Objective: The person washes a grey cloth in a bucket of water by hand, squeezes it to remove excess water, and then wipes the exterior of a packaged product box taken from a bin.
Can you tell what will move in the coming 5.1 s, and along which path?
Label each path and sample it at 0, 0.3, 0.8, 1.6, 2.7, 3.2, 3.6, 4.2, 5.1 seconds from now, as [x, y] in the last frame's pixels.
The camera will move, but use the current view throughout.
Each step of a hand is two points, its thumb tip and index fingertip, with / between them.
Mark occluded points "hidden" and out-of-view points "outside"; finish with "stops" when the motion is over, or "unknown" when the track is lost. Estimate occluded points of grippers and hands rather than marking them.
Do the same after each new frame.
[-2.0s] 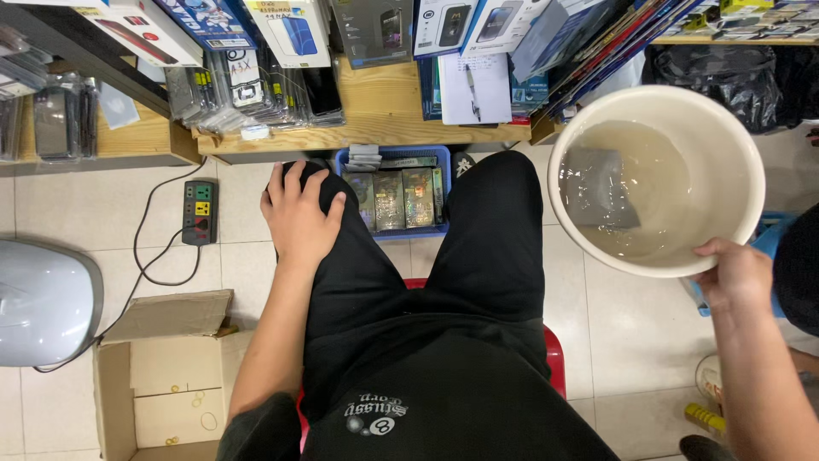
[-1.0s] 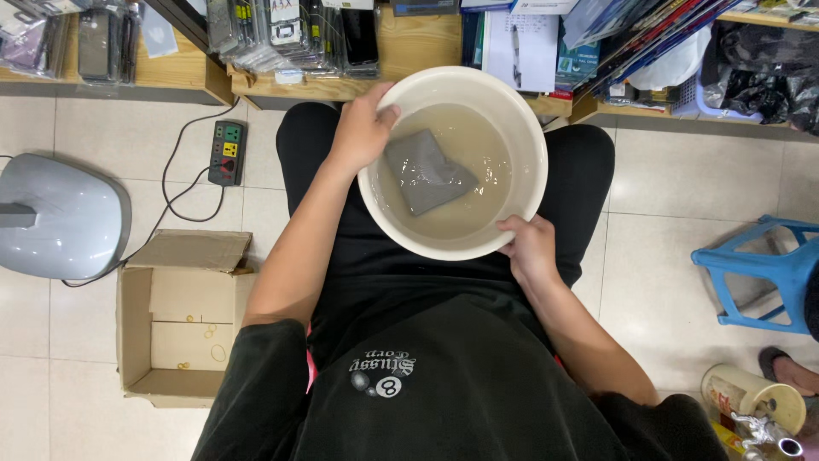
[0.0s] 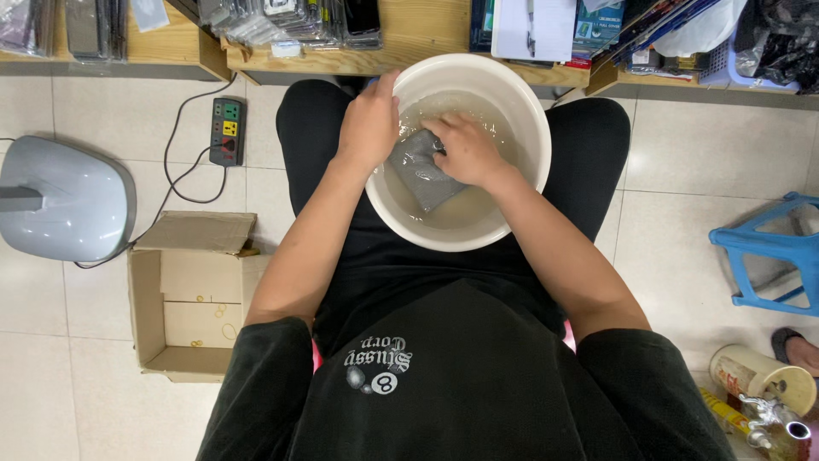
grey cloth: [426, 169] [437, 170] [451, 162] [454, 162] [455, 164] [456, 140] [455, 143] [457, 156] [456, 161]
left hand: [396, 105]/[400, 76] [408, 112]/[408, 69] [438, 157]/[443, 127] [436, 149]/[425, 142] [452, 110]/[462, 119] [442, 143]/[428, 129] [433, 126]/[418, 122] [451, 117]/[458, 134] [454, 117]/[465, 132]
right hand: [434, 160]/[418, 126] [448, 156]/[447, 146] [457, 151]/[465, 120] [470, 129]/[480, 130] [464, 102]/[455, 121] [471, 140]/[482, 127] [482, 138]/[486, 134] [463, 107]/[456, 125] [465, 110]/[452, 127]

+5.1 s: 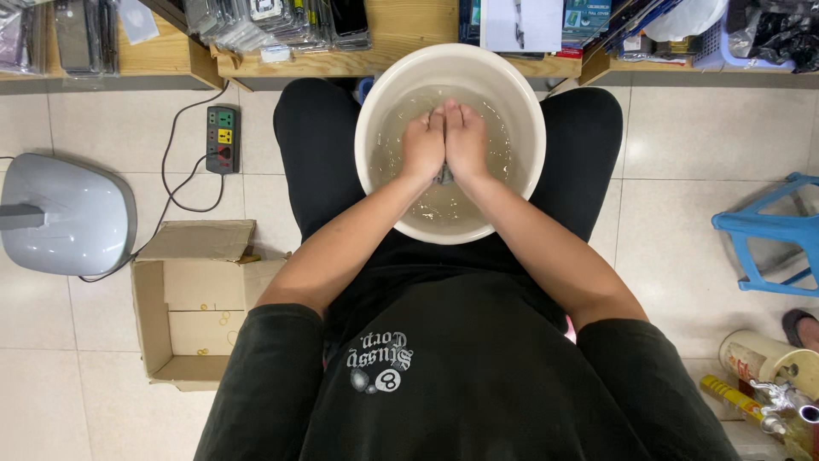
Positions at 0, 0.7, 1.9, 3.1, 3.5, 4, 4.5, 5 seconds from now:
grey cloth: [444, 154] [434, 121] [432, 123] [438, 144] [453, 128] [446, 135] [440, 141] [460, 121]
left hand: [441, 111]/[454, 125] [444, 120]/[439, 100] [449, 146]/[450, 141] [421, 154]/[413, 139] [437, 101]/[423, 96] [436, 116]/[417, 120] [427, 143]/[420, 145] [446, 95]/[429, 118]
right hand: [452, 103]/[440, 121] [439, 153]/[433, 123] [443, 145]/[441, 129] [460, 138]/[462, 141] [478, 80]/[482, 91] [461, 116]/[465, 118] [455, 152]/[454, 141] [471, 86]/[479, 96]

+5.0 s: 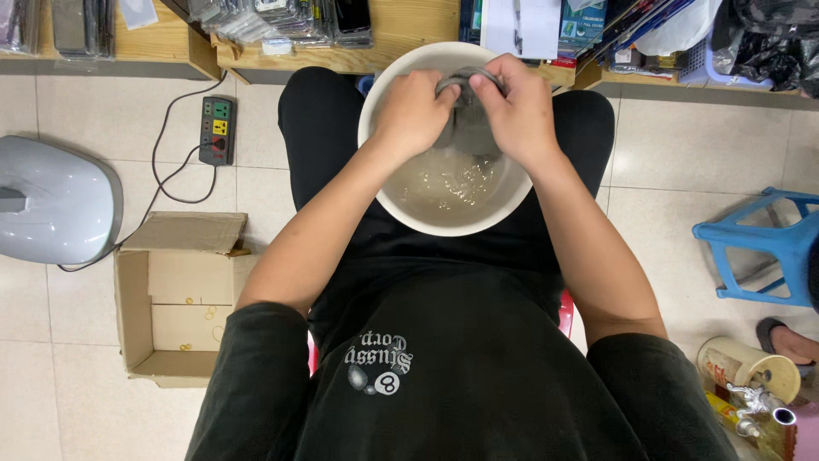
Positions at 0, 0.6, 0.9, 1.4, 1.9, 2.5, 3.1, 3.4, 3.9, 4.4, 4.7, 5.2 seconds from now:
grey cloth: [466, 118] [447, 131] [447, 129] [447, 133] [445, 161] [447, 151] [456, 148] [451, 161] [441, 141] [444, 137] [457, 127] [446, 162]
left hand: [453, 92]/[435, 114] [433, 116]/[426, 105] [420, 146]/[404, 135] [431, 117]/[424, 120] [447, 104]/[456, 122] [457, 126]/[438, 132] [465, 109]/[468, 136] [455, 110]/[464, 129] [438, 115]/[410, 105] [416, 143]/[418, 126] [448, 111]/[435, 124] [447, 102]/[458, 119]
right hand: [478, 84]/[485, 94] [468, 114]/[473, 103] [477, 141]/[493, 132] [472, 114]/[476, 123] [448, 100]/[438, 123] [454, 124]/[470, 114] [469, 94]/[463, 116] [472, 102]/[459, 122] [463, 128]/[478, 125] [474, 144]/[473, 127] [473, 100]/[469, 121] [460, 92]/[448, 111]

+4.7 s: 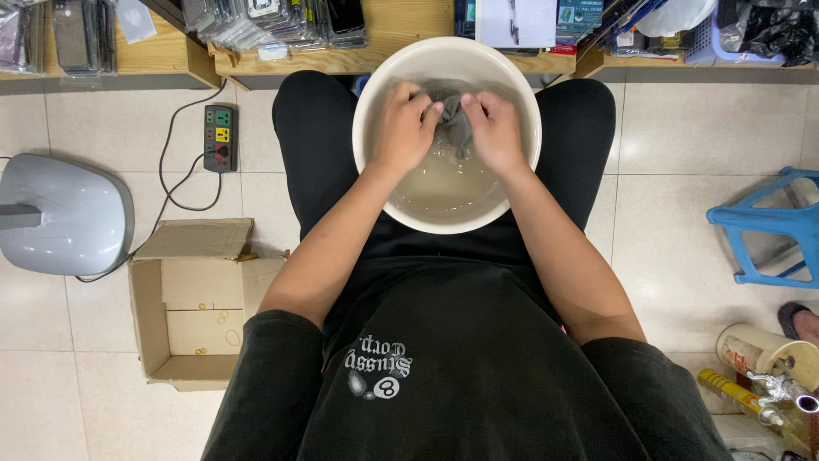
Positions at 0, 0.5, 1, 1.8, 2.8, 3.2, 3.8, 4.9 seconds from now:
grey cloth: [452, 122] [442, 157] [439, 155] [440, 140] [446, 108] [469, 98] [444, 119] [473, 159]
left hand: [441, 106]/[429, 120] [440, 97]/[453, 114] [440, 93]/[444, 114] [421, 139]/[423, 125] [472, 156]/[461, 111] [433, 110]/[434, 79] [428, 116]/[451, 93] [450, 128]/[462, 120]
right hand: [466, 93]/[464, 115] [453, 85]/[441, 106] [445, 106]/[436, 130] [444, 171]/[444, 152] [457, 70]/[457, 83] [534, 90]/[534, 84] [446, 115]/[447, 68] [437, 176]/[435, 160]

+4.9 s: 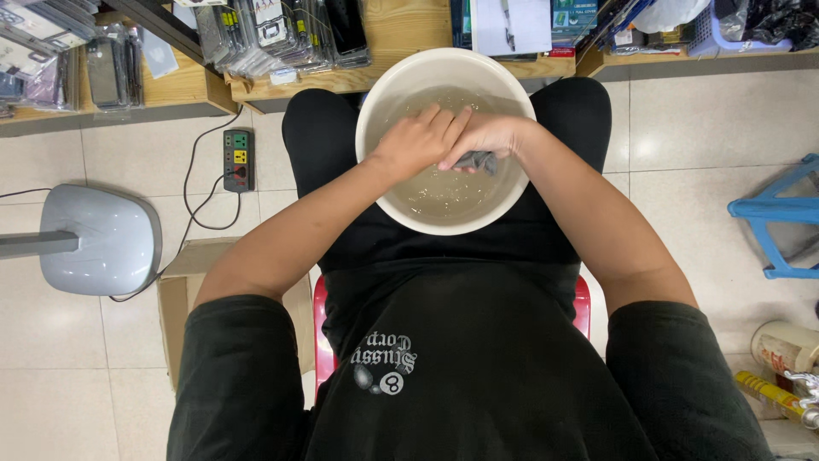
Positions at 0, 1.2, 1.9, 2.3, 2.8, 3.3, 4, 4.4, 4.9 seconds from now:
grey cloth: [473, 159] [444, 128] [456, 137] [431, 127] [431, 129] [436, 134] [434, 124] [425, 124] [434, 131]
left hand: [449, 130]/[460, 121] [439, 154]/[442, 121] [431, 132]/[429, 135] [429, 139]/[426, 147] [448, 152]/[435, 146] [436, 159]/[433, 118] [409, 140]/[417, 135] [435, 148]/[433, 145] [455, 150]/[433, 153]
right hand: [440, 178]/[437, 163] [450, 151]/[454, 147] [431, 161]/[444, 154] [440, 127]/[443, 133] [439, 112]/[446, 123] [445, 154]/[443, 140] [449, 141]/[452, 147] [431, 120]/[432, 114] [421, 103]/[444, 122]

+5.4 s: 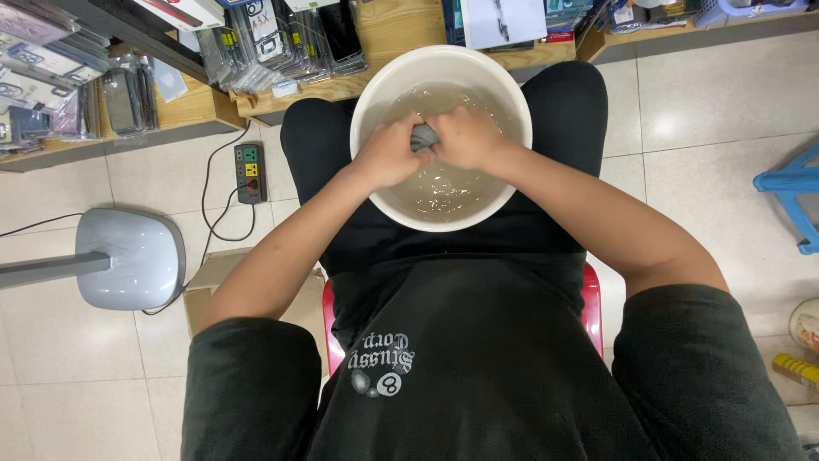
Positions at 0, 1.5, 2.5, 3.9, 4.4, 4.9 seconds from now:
grey cloth: [424, 136] [423, 110] [427, 108] [448, 47] [455, 65] [472, 79]
left hand: [428, 159]/[422, 133] [424, 90]/[416, 128] [429, 113]/[426, 138] [430, 121]/[412, 36] [386, 57]/[358, 96] [452, 125]/[493, 53]
right hand: [432, 151]/[443, 145] [401, 72]/[433, 92] [398, 106]/[424, 113] outside unknown

